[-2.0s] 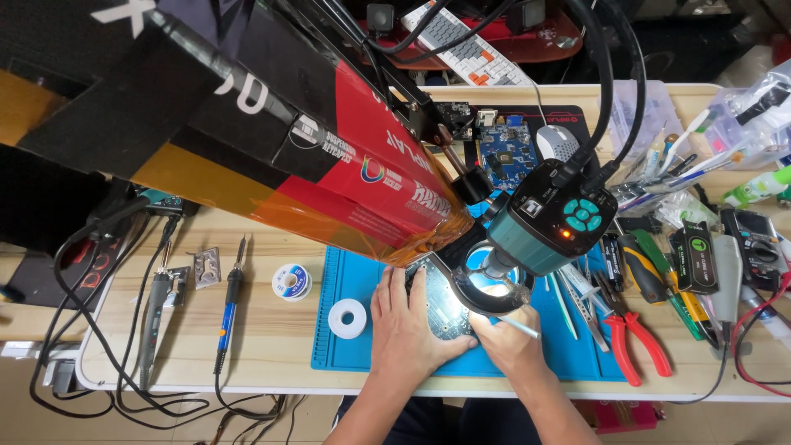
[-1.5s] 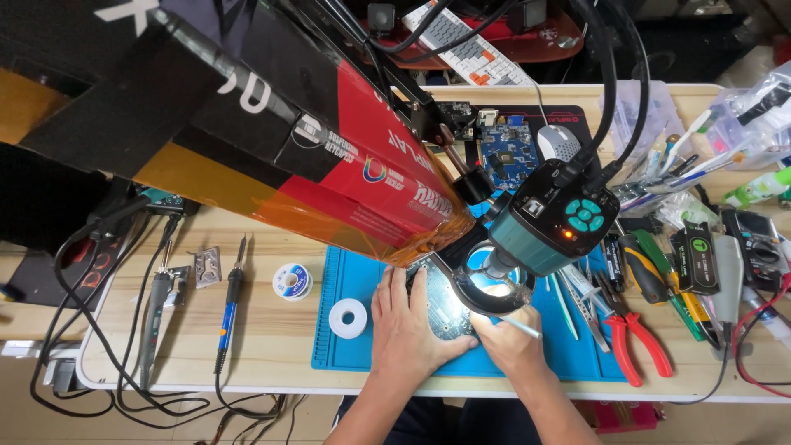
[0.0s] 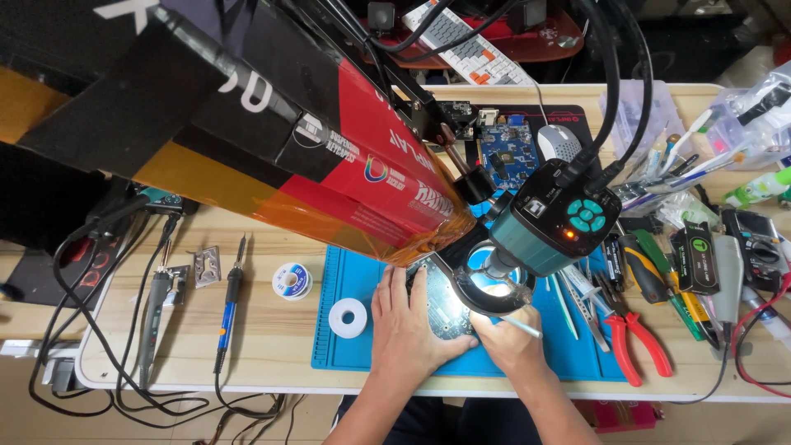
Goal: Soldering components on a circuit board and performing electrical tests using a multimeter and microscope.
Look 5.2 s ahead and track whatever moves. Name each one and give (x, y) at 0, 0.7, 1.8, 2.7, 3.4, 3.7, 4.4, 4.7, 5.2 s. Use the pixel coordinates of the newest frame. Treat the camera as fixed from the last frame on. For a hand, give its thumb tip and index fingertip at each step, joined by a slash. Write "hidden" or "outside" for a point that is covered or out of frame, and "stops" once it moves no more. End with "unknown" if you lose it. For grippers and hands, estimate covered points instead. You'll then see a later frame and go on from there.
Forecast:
silver precision knife: (518, 325) (520, 332) (501, 337) (509, 340) (501, 344) (496, 349) (529, 312) (569, 291) (606, 275)
left hand: (475, 339)/(421, 267) (475, 340)/(420, 268) (472, 342)/(421, 271) (471, 341)/(421, 271) (471, 344)/(422, 272) (470, 343)/(422, 273) (476, 345)/(424, 272) (471, 335)/(433, 278) (463, 344)/(442, 298)
right hand: (478, 308)/(487, 321) (500, 300)/(495, 311) (498, 313)/(491, 335) (507, 320)/(504, 337) (500, 320)/(499, 339) (492, 319)/(486, 338) (549, 303)/(539, 268) (578, 298)/(555, 277) (556, 283)/(547, 265)

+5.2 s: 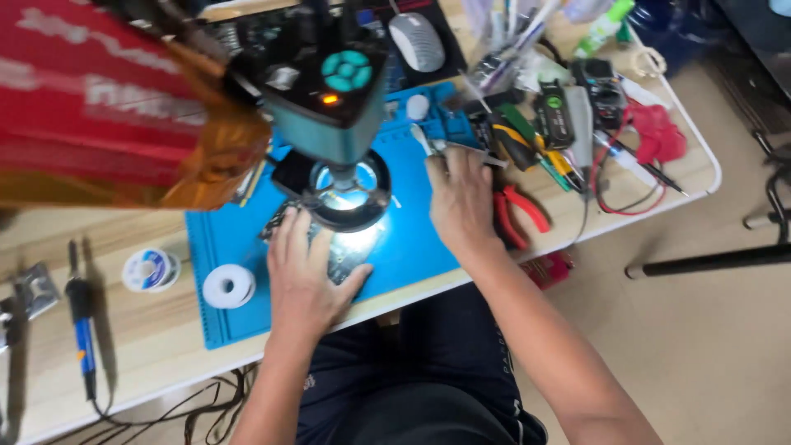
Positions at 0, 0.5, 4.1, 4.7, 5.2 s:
silver precision knife: (482, 156) (482, 186) stops
plain white spool: (229, 287) (229, 287) (229, 287) (217, 273) (200, 221)
black digital multimeter: (601, 90) (603, 78) hidden (347, 338) (305, 303)
left hand: (367, 267)/(330, 229) (368, 264)/(335, 224) (503, 303)/(508, 281) (238, 277)/(197, 254) (225, 236)/(184, 201)
right hand: (444, 179)/(431, 164) (601, 90)/(615, 82) unknown

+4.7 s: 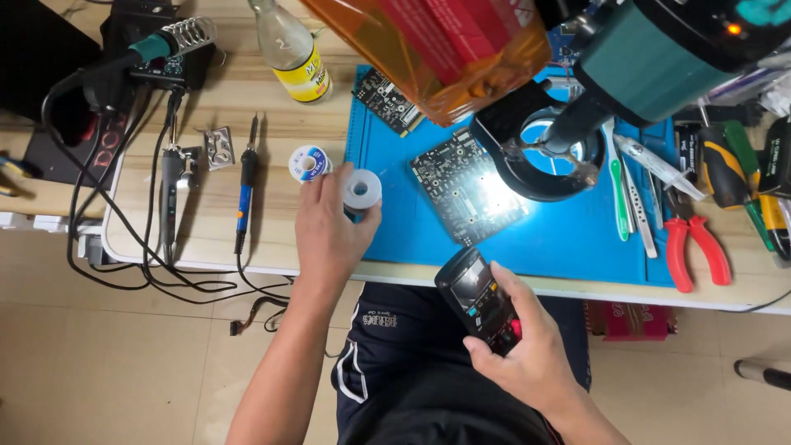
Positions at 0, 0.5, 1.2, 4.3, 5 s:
plain white spool: (361, 190) (363, 136) stops
black digital multimeter: (481, 300) (466, 253) (441, 277) (378, 194) (380, 182)
left hand: (372, 202)/(348, 167) (372, 159)/(354, 113) (424, 269)/(436, 252) (389, 195)/(364, 165) (393, 186)/(369, 156)
right hand: (470, 341)/(493, 266) (455, 292)/(488, 228) (444, 315)/(464, 252) (651, 407)/(639, 406) (666, 363)/(660, 366)

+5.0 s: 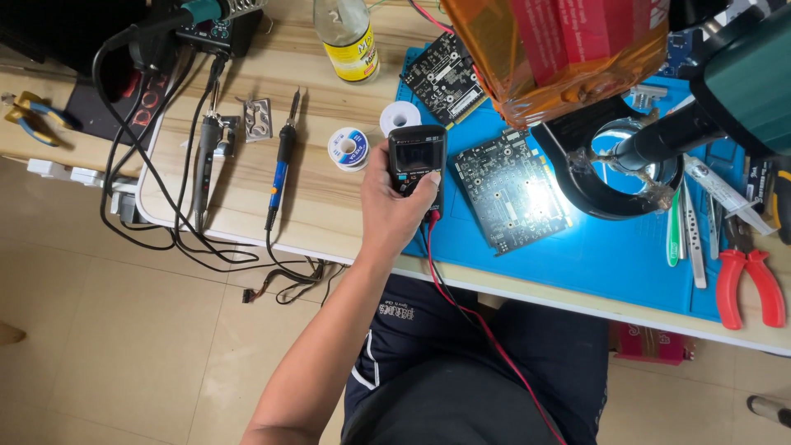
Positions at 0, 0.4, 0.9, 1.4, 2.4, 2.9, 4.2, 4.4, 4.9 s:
black test probe: hidden (588, 360) (541, 328) (460, 291) (510, 260) (562, 372) (472, 316) (472, 316) (507, 316)
red test probe: hidden hidden hidden hidden (655, 379) (560, 364) (522, 377) (520, 373) (575, 372)
left hand: (431, 178)/(409, 145) (420, 177)/(414, 154) (420, 213)/(381, 167) (490, 279)/(491, 260) (492, 267)/(525, 222) (563, 406)/(582, 409) (484, 335)/(445, 317) (483, 334)/(443, 316) (504, 335)/(509, 299)
right hand: (680, 389)/(673, 391) (574, 421)/(567, 390) (536, 367)/(525, 351) (556, 391)/(539, 338) (628, 429)/(628, 420) (564, 384)/(555, 370) (526, 386)/(532, 330) (525, 383)/(535, 324) (576, 386)/(570, 354)

